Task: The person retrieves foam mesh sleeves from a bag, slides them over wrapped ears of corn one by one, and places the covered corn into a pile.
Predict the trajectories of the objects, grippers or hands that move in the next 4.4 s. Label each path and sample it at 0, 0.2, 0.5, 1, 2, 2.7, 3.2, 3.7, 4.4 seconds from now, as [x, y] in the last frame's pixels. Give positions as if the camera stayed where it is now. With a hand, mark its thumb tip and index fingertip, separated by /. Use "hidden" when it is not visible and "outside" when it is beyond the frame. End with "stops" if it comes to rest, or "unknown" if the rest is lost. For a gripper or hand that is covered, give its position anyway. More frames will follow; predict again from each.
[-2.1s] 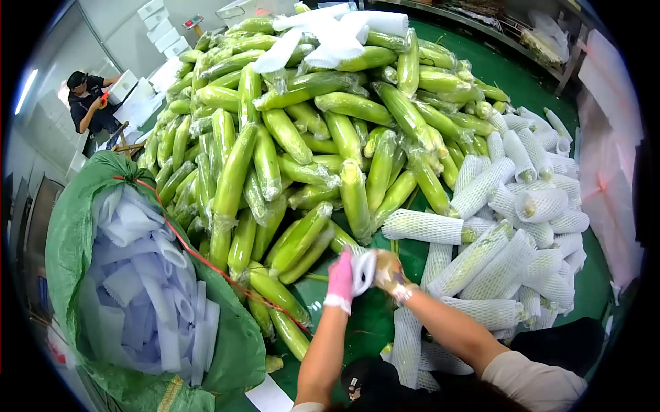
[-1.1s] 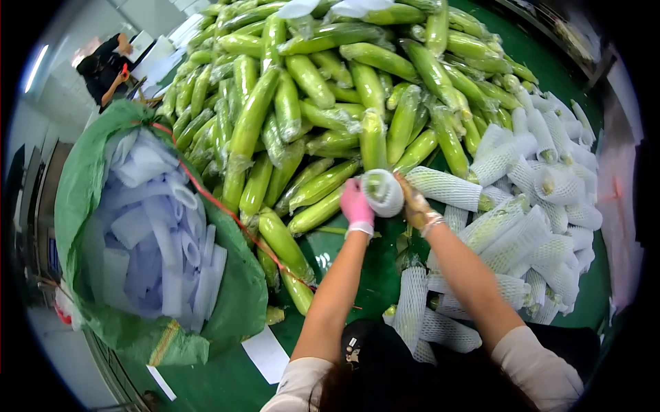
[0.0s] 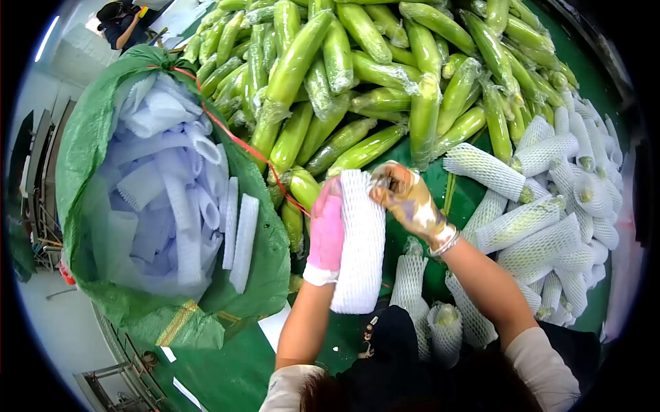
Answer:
white foam mesh sleeve: [360, 242] [376, 223] [408, 170] [396, 259] [451, 295] [459, 312] hidden hidden hidden
wrapped ear of corn: [377, 167] [377, 167] [377, 167] [369, 194] [447, 302] [459, 312] hidden hidden hidden
white foam mesh sleeve: hidden hidden hidden hidden hidden [335, 270] [393, 236] [337, 236] [384, 239]
wrapped ear of corn: [306, 193] [306, 193] [306, 193] [306, 193] [306, 193] [306, 193] [306, 193] [306, 193] [352, 209]
left hand: [343, 186]/[356, 178] [349, 174]/[377, 169] [372, 182]/[378, 171] [382, 210]/[403, 203] [435, 254]/[434, 250] [322, 282]/[315, 274] [341, 222]/[344, 211] [320, 198]/[306, 206] [341, 202]/[348, 205]
right hand: [372, 193]/[371, 180] [383, 178]/[387, 180] [402, 158]/[400, 160] [397, 217]/[404, 217] [459, 255]/[447, 249] [378, 252]/[373, 206] [352, 212]/[347, 209] [349, 208]/[341, 212] [356, 184]/[368, 188]

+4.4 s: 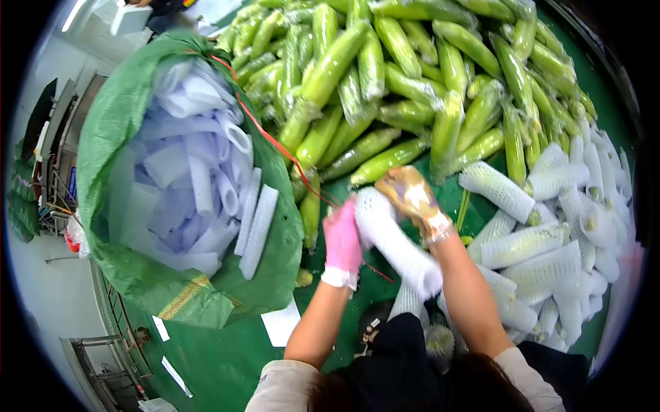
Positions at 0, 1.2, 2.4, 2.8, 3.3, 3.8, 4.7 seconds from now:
white foam mesh sleeve: [259, 232] [373, 223] [334, 261] [338, 297] [366, 251] [364, 227] [387, 238]
wrapped ear of corn: hidden hidden [333, 248] [341, 257] [352, 239] [359, 226] [387, 242]
left hand: [361, 203]/[367, 206] [357, 249]/[351, 233] [325, 255]/[323, 250] [335, 273]/[355, 275] [344, 242]/[359, 238] [358, 231]/[352, 225] [394, 261]/[384, 239]
right hand: [376, 188]/[387, 193] [413, 263]/[413, 193] [358, 254]/[353, 247] [356, 277]/[361, 276] [374, 218]/[379, 225] [383, 217]/[385, 222] [404, 230]/[427, 207]

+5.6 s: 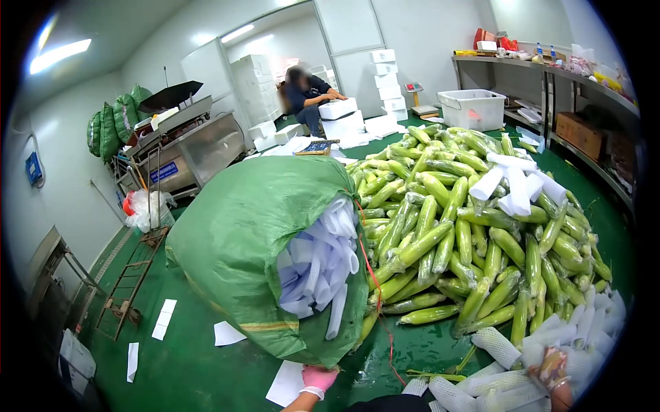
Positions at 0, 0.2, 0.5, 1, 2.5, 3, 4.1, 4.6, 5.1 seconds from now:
left hand: [339, 368]/[325, 360] [332, 378]/[312, 365] [343, 370]/[328, 358] [352, 344]/[343, 338] [328, 318]/[320, 308] [271, 310]/[260, 291] [279, 276]/[261, 261] [302, 294]/[293, 287] [331, 349]/[320, 340]
right hand: [534, 364]/[555, 339] [531, 366]/[549, 340] [529, 373]/[549, 341] [531, 369]/[547, 342] [391, 356]/[392, 347] [419, 350]/[422, 335] [416, 357]/[430, 341] [422, 355]/[434, 347] [408, 347]/[419, 334]

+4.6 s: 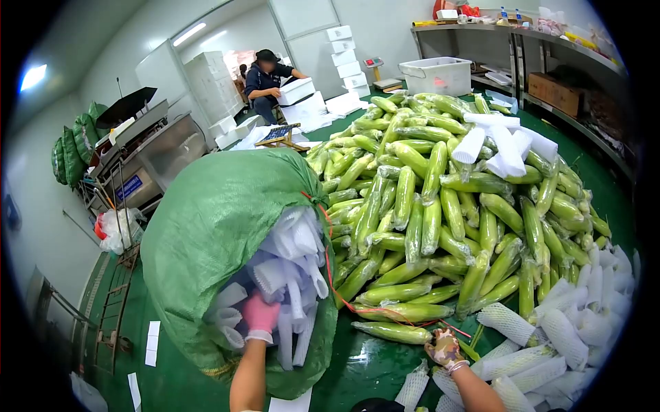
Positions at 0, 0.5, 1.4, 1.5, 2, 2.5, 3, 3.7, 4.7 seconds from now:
green woven bag of foam sleeves: [237, 270] [242, 275] [242, 271] [241, 270] [231, 273] [249, 247] [272, 265] stops
white foam mesh sleeve: hidden [307, 346] [349, 377] [349, 377] [349, 377] [349, 377] [349, 377] [419, 372] [410, 317]
white foam mesh sleeve: hidden hidden [344, 335] [349, 294] [364, 294] stops
white foam mesh sleeve: hidden hidden hidden hidden hidden [299, 273] [313, 274] [359, 286] [359, 286]
left hand: [275, 301]/[264, 294] [321, 359]/[307, 349] [289, 252]/[278, 246] [287, 259]/[279, 251] [256, 308]/[248, 297] [277, 303]/[279, 296] [288, 339]/[262, 321] [363, 354]/[348, 335] [401, 309]/[392, 305]
right hand: [425, 346]/[437, 335] [409, 342]/[419, 326] [333, 348]/[333, 335] [322, 324]/[328, 314] [313, 303]/[320, 297] [319, 262]/[328, 251] [364, 324]/[375, 312] [431, 344]/[430, 339] [405, 319]/[414, 315]

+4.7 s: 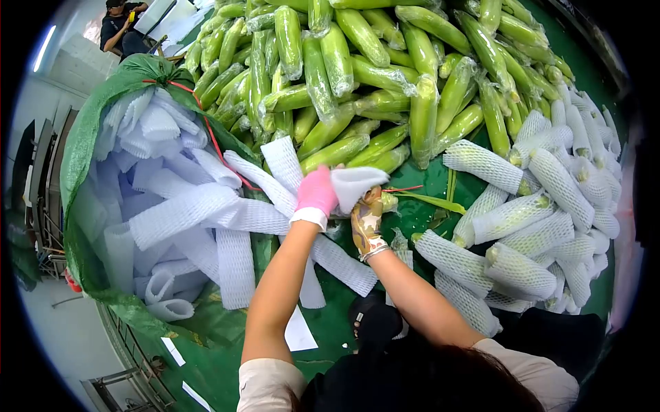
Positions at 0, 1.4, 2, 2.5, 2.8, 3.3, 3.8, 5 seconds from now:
wrapped ear of corn: [371, 203] [371, 203] [353, 216] [338, 226] [354, 234] [379, 246] [479, 320] hidden
white foam mesh sleeve: [356, 186] [464, 330] hidden hidden hidden hidden hidden hidden
white foam mesh sleeve: [284, 167] [288, 182] [338, 263] [400, 247] [362, 282] [379, 237] [481, 319] hidden
white foam mesh sleeve: [261, 182] [261, 182] [322, 178] [344, 179] [344, 179] [344, 179] [344, 179] [455, 85]
left hand: [342, 178]/[329, 176] [285, 188]/[256, 180] [318, 217]/[331, 203] [361, 241]/[366, 237] [368, 249]/[367, 230] [357, 215]/[359, 224] [416, 274]/[414, 265] [420, 70]/[411, 71]
right hand: [352, 190]/[361, 181] [420, 292]/[417, 275] [350, 208]/[345, 203] [377, 231]/[379, 229] [353, 224]/[367, 223] [377, 198]/[383, 201] [433, 285]/[425, 262] [436, 84]/[431, 83]

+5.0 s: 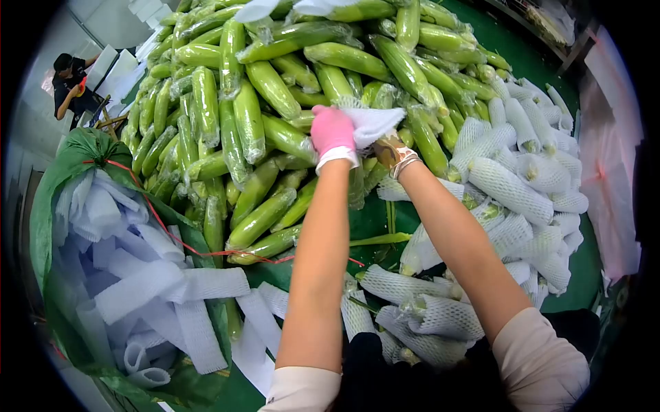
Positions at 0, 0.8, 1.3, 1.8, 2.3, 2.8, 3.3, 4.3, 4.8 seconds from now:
white foam mesh sleeve: [369, 122] [386, 282] hidden hidden hidden hidden hidden hidden hidden
wrapped ear of corn: [351, 105] [406, 285] hidden hidden hidden hidden hidden hidden hidden
white foam mesh sleeve: [274, 300] [274, 300] [295, 313] [290, 325] [370, 248] [335, 306] [335, 277] hidden hidden
wrapped ear of corn: hidden [296, 215] [296, 215] [296, 215] [296, 215] [310, 240] [332, 272] hidden hidden
white foam mesh sleeve: [261, 321] [261, 321] [261, 321] [261, 321] [261, 321] [261, 321] [261, 321] [295, 324] [384, 201]
left hand: [335, 111]/[326, 114] [372, 249]/[366, 240] [289, 306]/[260, 308] [303, 332]/[296, 319] [313, 231]/[314, 226] [318, 248]/[345, 250] [300, 258]/[307, 266] [285, 316]/[277, 310] [337, 178]/[338, 177]
right hand: [359, 118]/[355, 118] [381, 257]/[373, 226] [354, 339]/[343, 319] [275, 307]/[266, 279] [339, 227]/[335, 219] [339, 260]/[336, 255] [325, 245]/[324, 248] [305, 321]/[291, 277] [359, 184]/[351, 176]

